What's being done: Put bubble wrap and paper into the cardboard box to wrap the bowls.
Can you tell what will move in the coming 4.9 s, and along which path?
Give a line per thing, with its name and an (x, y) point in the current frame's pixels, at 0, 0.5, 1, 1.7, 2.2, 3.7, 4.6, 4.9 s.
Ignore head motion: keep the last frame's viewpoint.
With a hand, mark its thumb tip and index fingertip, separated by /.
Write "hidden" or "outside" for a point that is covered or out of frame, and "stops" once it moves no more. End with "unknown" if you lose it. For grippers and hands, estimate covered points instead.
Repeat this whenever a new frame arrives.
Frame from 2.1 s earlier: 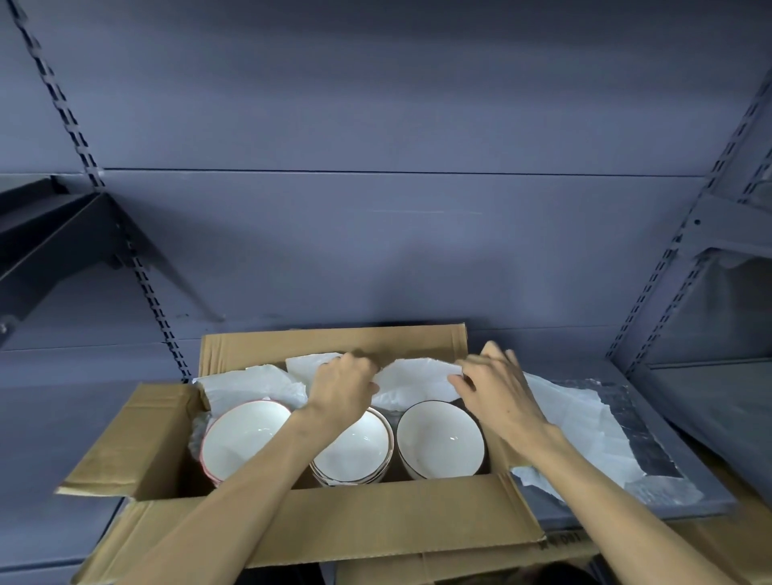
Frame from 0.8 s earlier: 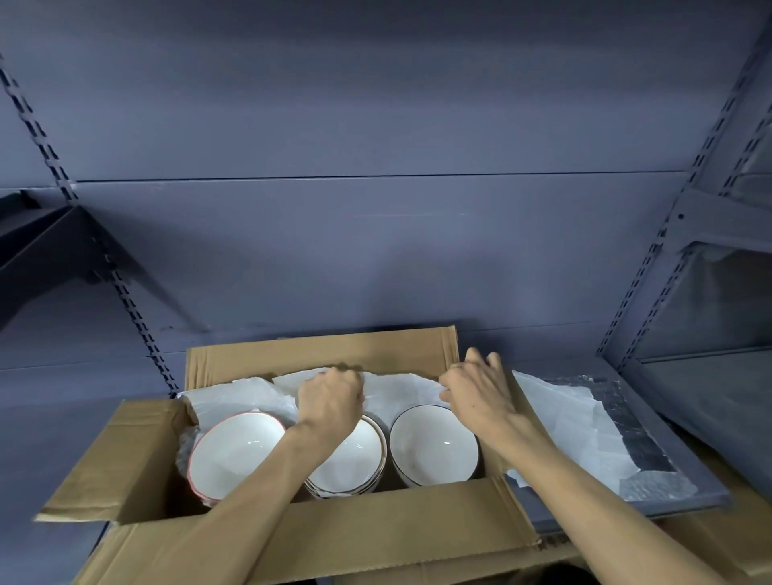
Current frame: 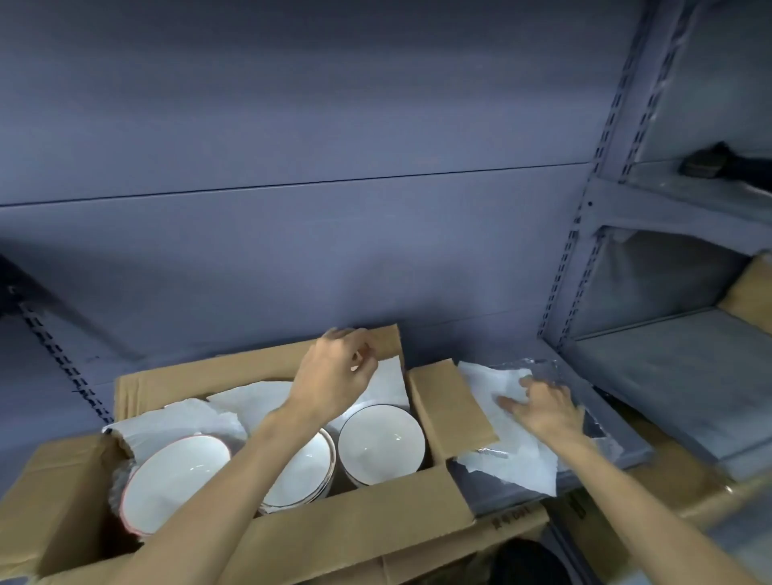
long white padded sheet: (497, 398) (513, 365) (303, 379) (128, 518) (135, 539) hidden hidden (87, 526)
torn white padded sheet: hidden hidden hidden hidden hidden (507, 401) (521, 282) (423, 329)
left hand: (366, 356)/(371, 358) (442, 360)/(451, 337) (282, 372)/(265, 373) (104, 508)/(107, 496) (90, 543)/(97, 551) (482, 375)/(464, 354) (489, 272)/(490, 277) (401, 327)/(402, 324)
right hand: (495, 397)/(521, 386) (532, 366)/(536, 345) (329, 377)/(329, 381) (154, 500)/(161, 499) (164, 526)/(207, 516) (533, 404)/(546, 420) (542, 329)/(599, 305) (415, 340)/(415, 296)

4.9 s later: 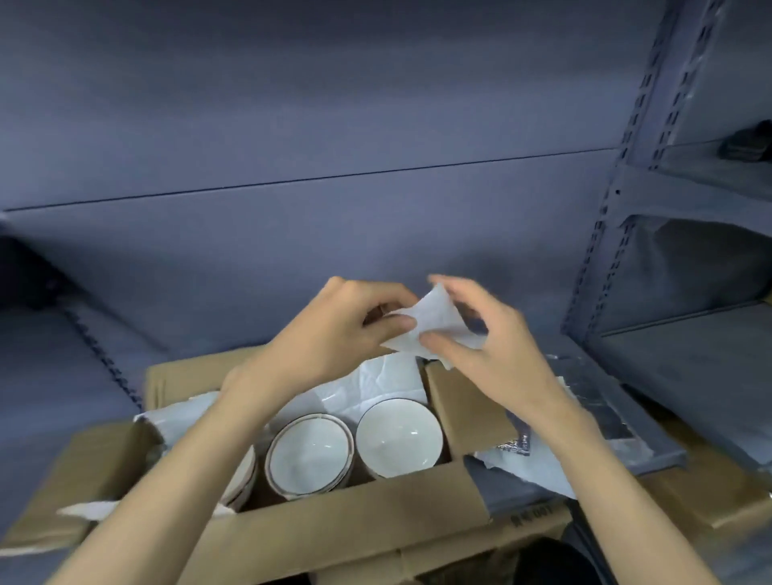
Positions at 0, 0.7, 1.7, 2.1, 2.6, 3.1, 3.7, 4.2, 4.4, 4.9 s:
torn white padded sheet: (431, 326) (266, 472) (281, 488) (269, 496) (276, 471) stops
narrow white paper sheet: hidden (540, 415) (540, 415) (540, 415) (540, 415) (540, 415) (554, 404) (535, 365) (535, 329) (476, 339)
white square of bubble wrap: hidden hidden hidden hidden hidden hidden hidden (562, 408) (562, 403) (572, 328)
left hand: (411, 323)/(411, 320) (247, 471)/(216, 482) (265, 489)/(246, 510) (282, 503)/(256, 528) (268, 447)/(228, 502) (446, 373)/(439, 396) (541, 421)/(518, 398) (520, 352)/(539, 352) (507, 319)/(514, 317) (445, 331)/(451, 309)
right hand: (425, 337)/(425, 291) (324, 454)/(348, 449) (319, 485)/(361, 484) (281, 462)/(321, 505) (355, 384)/(345, 433) (536, 403)/(529, 402) (576, 428)/(583, 428) (587, 425)/(603, 411) (599, 426)/(615, 405) (624, 365)/(617, 354)

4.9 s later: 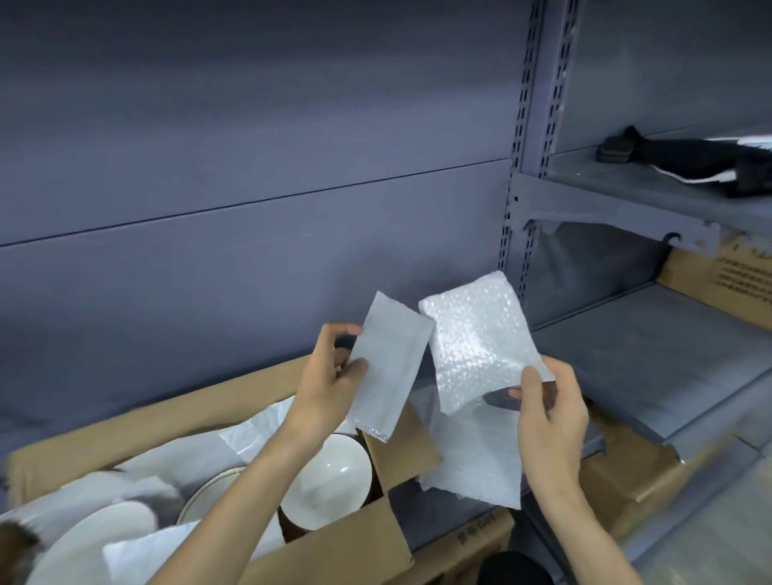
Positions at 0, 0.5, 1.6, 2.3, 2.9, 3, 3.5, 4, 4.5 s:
narrow white paper sheet: (390, 364) (309, 432) (312, 517) (337, 506) hidden hidden hidden hidden hidden
white square of bubble wrap: (482, 340) (443, 326) (394, 352) (400, 357) (394, 357) (398, 356) (344, 402) (305, 490) (298, 513)
left hand: (360, 359)/(362, 336) (276, 436)/(286, 434) (248, 538)/(266, 529) (314, 517)/(315, 523) (296, 524)/(314, 514) (296, 528)/(310, 502) (254, 433)/(214, 379) (265, 522)/(216, 546) (256, 541)/(253, 560)
right hand: (533, 371)/(524, 361) (491, 366)/(491, 352) (435, 393)/(439, 375) (441, 396)/(446, 379) (438, 397)/(441, 378) (441, 395)/(444, 377) (401, 410)/(394, 402) (342, 455)/(332, 417) (335, 497)/(335, 496)

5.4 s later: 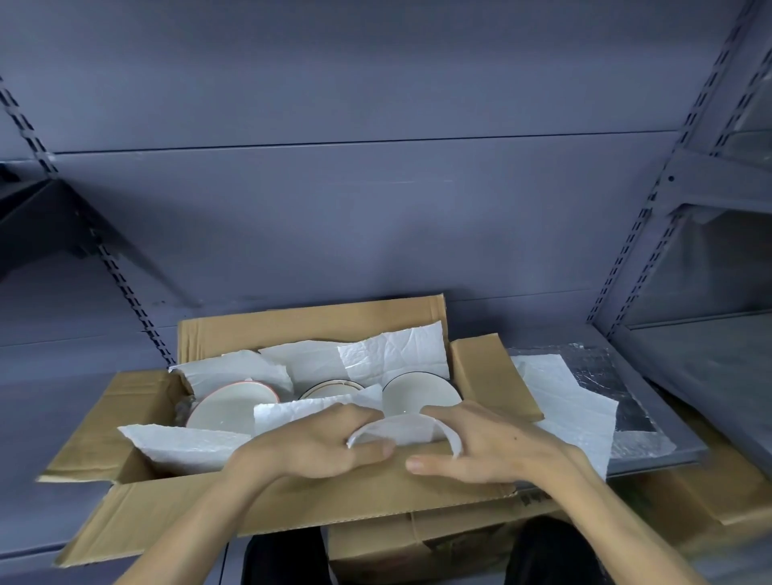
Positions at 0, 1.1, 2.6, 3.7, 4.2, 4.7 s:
white square of bubble wrap: (405, 431) (416, 432) (427, 426) (416, 413) (390, 430) hidden
white paper square: (552, 388) (552, 388) (552, 388) (452, 318) (409, 370) (399, 393)
left hand: (391, 438)/(394, 441) (430, 469)/(433, 449) (516, 371)/(521, 355) (399, 413)/(396, 379) (375, 401)/(383, 385) (327, 365)/(348, 351)
right hand: (407, 463)/(421, 455) (444, 428)/(454, 435) (575, 419)/(642, 409) (468, 347)/(459, 315) (408, 404)/(386, 383) (394, 424)/(375, 411)

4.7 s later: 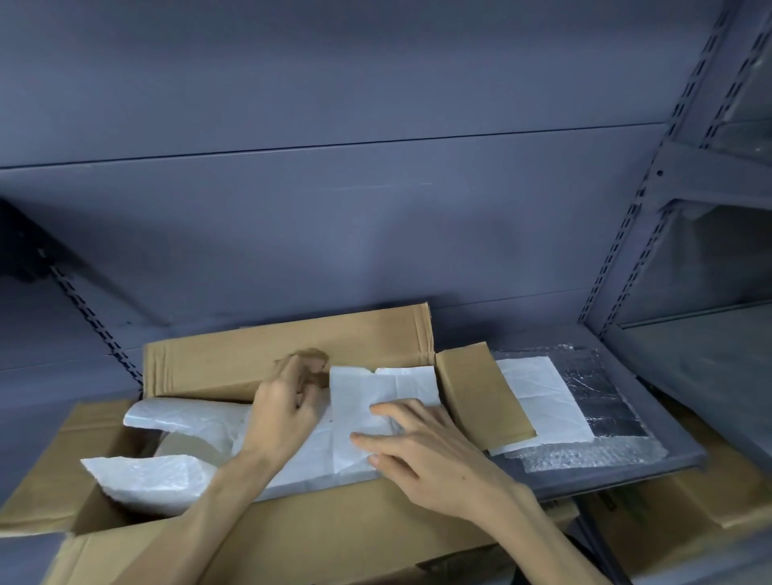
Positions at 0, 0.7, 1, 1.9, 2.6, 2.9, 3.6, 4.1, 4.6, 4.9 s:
long white padded sheet: (150, 480) (150, 480) (150, 480) (164, 470) (140, 465) (140, 465) (140, 465) (140, 465) (140, 465) hidden
white paper square: (380, 416) (406, 418) stops
white paper square: (543, 402) (543, 402) (543, 402) (342, 338) (273, 441) (271, 443) (301, 431) stops
left hand: (305, 386)/(326, 370) (410, 467)/(422, 404) (414, 460)/(426, 401) (226, 488)/(239, 411) (240, 433)/(246, 399) (263, 469)/(274, 401) (260, 483)/(274, 415) (254, 476)/(271, 415) (355, 412)/(369, 371) (471, 387)/(477, 357)
right hand: (376, 449)/(356, 434) (483, 376)/(479, 370) (542, 402)/(583, 409) (385, 377)/(368, 346) (321, 469)/(284, 455) (319, 464)/(281, 436) (338, 453)/(320, 404) (339, 456)/(328, 400) (513, 347)/(501, 339) (604, 417)/(626, 415)

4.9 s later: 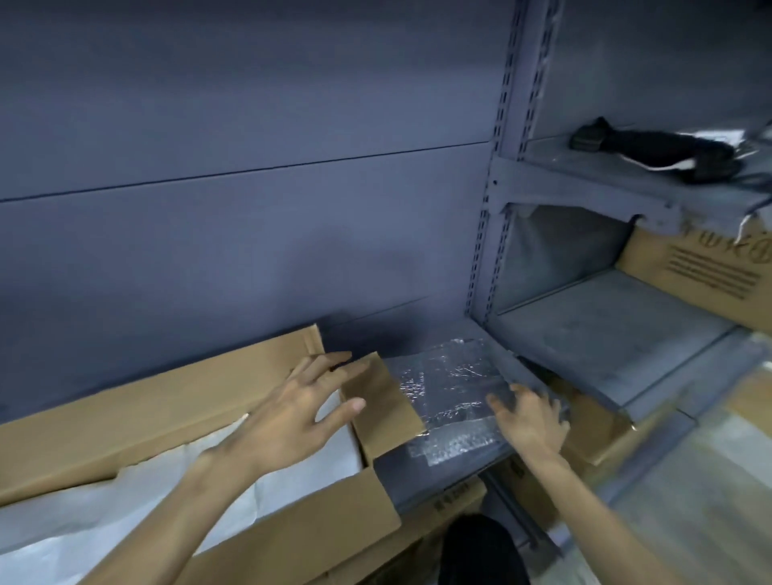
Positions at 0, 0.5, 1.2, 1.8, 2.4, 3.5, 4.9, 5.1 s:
silver foil padded sheet: (449, 384) (472, 357) (121, 398) (8, 561) outside (8, 575) (83, 535) (83, 535)
left hand: (357, 398)/(364, 367) (361, 387)/(371, 352) (63, 406)/(75, 403) outside (73, 558)/(90, 493) (86, 559)/(106, 491) (396, 397)/(405, 355) (357, 393)/(365, 351)
right hand: (489, 396)/(507, 390) (514, 363)/(518, 366) (153, 408)/(174, 411) (118, 535)/(99, 482) (79, 549)/(70, 476) (101, 563)/(108, 483) (421, 395)/(433, 399) (426, 415)/(428, 396)

